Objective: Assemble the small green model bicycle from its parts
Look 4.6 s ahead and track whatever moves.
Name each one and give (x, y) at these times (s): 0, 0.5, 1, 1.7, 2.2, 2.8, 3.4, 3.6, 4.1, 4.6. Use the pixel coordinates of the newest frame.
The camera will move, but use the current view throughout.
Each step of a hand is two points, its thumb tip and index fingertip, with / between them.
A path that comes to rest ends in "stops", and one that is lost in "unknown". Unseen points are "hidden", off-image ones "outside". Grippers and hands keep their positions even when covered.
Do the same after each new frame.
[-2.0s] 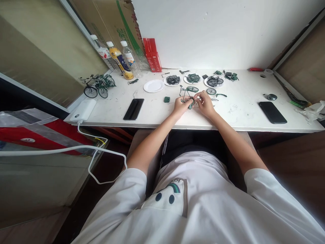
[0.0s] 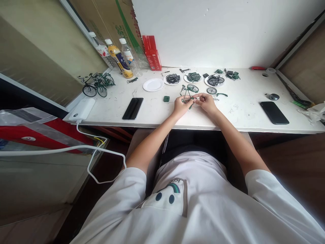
small thin screwdriver: (200, 99) (200, 99) (200, 99) (201, 99) (201, 98) (201, 99) (201, 99) (201, 100) (202, 98) (208, 96)
right hand: (192, 100)/(193, 97) (194, 100)/(194, 98) (194, 100)/(195, 98) (192, 99)/(196, 98) (192, 99)/(196, 98) (193, 99)/(196, 98) (194, 99)/(196, 98) (194, 100)/(195, 98) (196, 100)/(200, 92) (205, 93)/(200, 93)

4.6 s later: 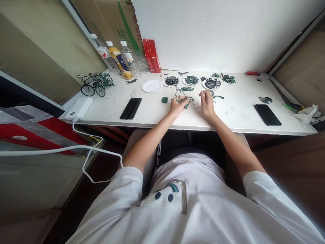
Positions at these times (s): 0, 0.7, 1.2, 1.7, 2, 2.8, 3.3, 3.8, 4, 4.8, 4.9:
small thin screwdriver: (205, 98) (198, 102) (198, 102) (198, 103) (198, 102) (196, 104) stops
right hand: (202, 94)/(197, 95) (191, 100)/(190, 99) (191, 99)/(190, 100) (192, 99)/(190, 100) (192, 100)/(190, 100) (196, 102)/(189, 101) (194, 102)/(189, 101) (192, 102)/(189, 101) stops

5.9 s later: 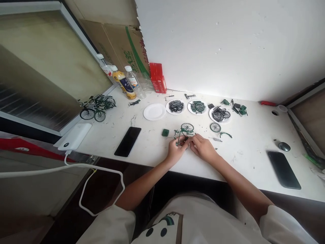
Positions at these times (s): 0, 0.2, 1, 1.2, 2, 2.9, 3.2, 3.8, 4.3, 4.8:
small thin screwdriver: hidden hidden (204, 137) (202, 135) (201, 147) (199, 147) (199, 148) (200, 146) (200, 146) (198, 144)
right hand: (190, 142)/(188, 142) (191, 142)/(187, 142) (203, 139)/(205, 135) (201, 138)/(204, 135) (195, 146)/(193, 141) (195, 146)/(192, 142) (194, 147)/(192, 141) (194, 146)/(195, 142) (197, 144)/(198, 146) (195, 146)/(198, 144)

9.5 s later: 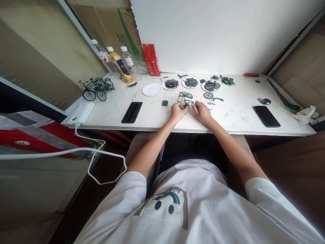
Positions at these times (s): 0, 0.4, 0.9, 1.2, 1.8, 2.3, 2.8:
partly assembled green model bicycle: (184, 101) (185, 101) (184, 101) (184, 100) (187, 101) (190, 101) (193, 98)
small thin screwdriver: (194, 105) (195, 105) (199, 106) (196, 105) (196, 104) (198, 104) (209, 102)
right hand: (192, 105)/(195, 109) (193, 105)/(196, 110) (196, 101)/(195, 109) (196, 102)/(193, 105) (192, 104)/(191, 101) (192, 104)/(193, 105) (195, 102)/(197, 104)

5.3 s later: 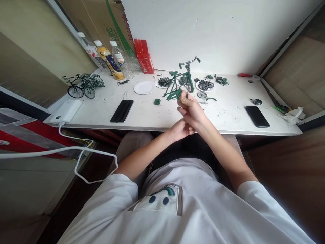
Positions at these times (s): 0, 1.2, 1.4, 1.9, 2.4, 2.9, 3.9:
partly assembled green model bicycle: (180, 83) (183, 101) stops
left hand: (194, 118)/(189, 122) (184, 111)/(182, 104) (185, 111)/(183, 107) (184, 110)/(181, 105) stops
right hand: (177, 96)/(185, 101) (183, 106)/(185, 108) (182, 107)/(183, 109) stops

